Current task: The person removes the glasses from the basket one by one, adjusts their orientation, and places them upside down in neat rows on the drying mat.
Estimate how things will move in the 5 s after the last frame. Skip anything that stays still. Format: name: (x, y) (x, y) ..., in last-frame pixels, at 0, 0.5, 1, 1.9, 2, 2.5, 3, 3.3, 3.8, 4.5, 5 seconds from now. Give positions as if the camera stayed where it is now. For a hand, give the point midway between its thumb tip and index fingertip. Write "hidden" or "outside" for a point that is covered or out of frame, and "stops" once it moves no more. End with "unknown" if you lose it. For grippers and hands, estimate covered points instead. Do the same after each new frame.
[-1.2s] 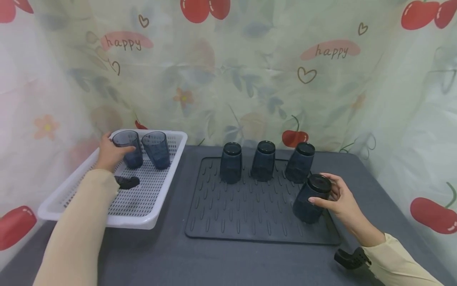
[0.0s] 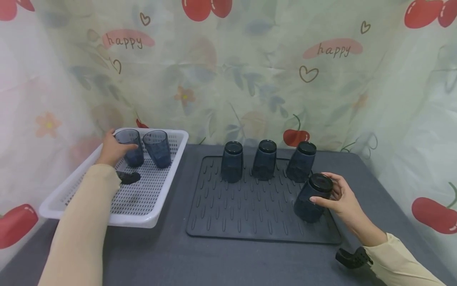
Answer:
translucent dark blue glass: (131, 148) (131, 148) (131, 149) (131, 150) (131, 151) (131, 155) (131, 163) (134, 165) (134, 163) (135, 158) (135, 151)
left hand: (129, 138) (130, 138) (131, 138) (131, 140) (131, 141) (130, 144) (132, 152) (134, 154) (133, 151) (132, 146) (132, 141)
right hand: (314, 184) (314, 184) (314, 184) (314, 184) (314, 184) (313, 184) (314, 184) (314, 184) (315, 184) (315, 179) (320, 169)

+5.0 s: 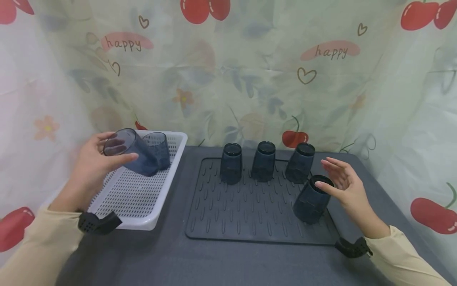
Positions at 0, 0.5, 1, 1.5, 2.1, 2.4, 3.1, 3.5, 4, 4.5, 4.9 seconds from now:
translucent dark blue glass: (134, 153) (145, 150) (173, 158) (204, 168) (232, 178) (235, 181) (236, 181) (241, 184) (246, 189) (249, 192) (257, 193)
left hand: (131, 143) (136, 144) (159, 152) (187, 161) (213, 171) (218, 173) (218, 174) (220, 177) (231, 188) (238, 197) (234, 195)
right hand: (319, 170) (325, 163) (307, 167) (282, 173) (257, 182) (253, 185) (248, 185) (252, 186) (263, 181) (265, 176) (264, 176)

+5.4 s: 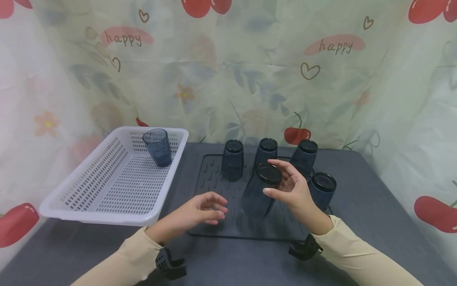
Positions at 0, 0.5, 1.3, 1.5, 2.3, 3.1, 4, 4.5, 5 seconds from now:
left hand: (225, 205) (224, 216) (223, 218) (223, 218) (224, 219) (224, 219) (226, 218) (225, 214) (222, 203)

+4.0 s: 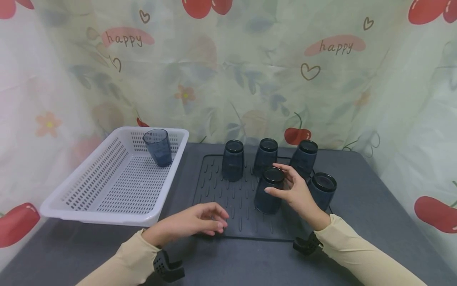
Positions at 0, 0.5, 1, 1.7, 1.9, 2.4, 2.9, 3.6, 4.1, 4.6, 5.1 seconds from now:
left hand: (226, 218) (225, 214) (222, 203) (189, 152) (182, 143) (168, 131) (159, 125) (149, 123) (150, 124) (150, 125) (152, 127)

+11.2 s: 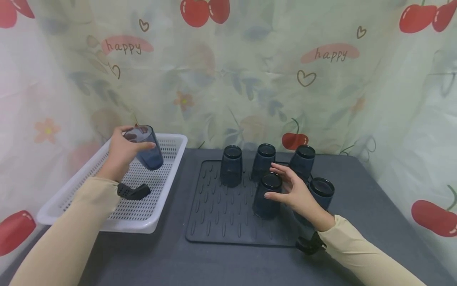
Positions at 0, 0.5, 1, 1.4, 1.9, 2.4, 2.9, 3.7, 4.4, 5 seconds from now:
translucent dark blue glass: (146, 148) (142, 136) (156, 135) (171, 139) (196, 151) (217, 162) (230, 170) (237, 178) (242, 181) (244, 189)
left hand: (146, 134) (142, 125) (153, 127) (164, 132) (184, 143) (202, 154) (214, 161) (221, 168) (225, 171) (230, 186)
right hand: (267, 177) (272, 173) (274, 168) (273, 169) (266, 173) (259, 176) (252, 178) (249, 182) (255, 184) (261, 183)

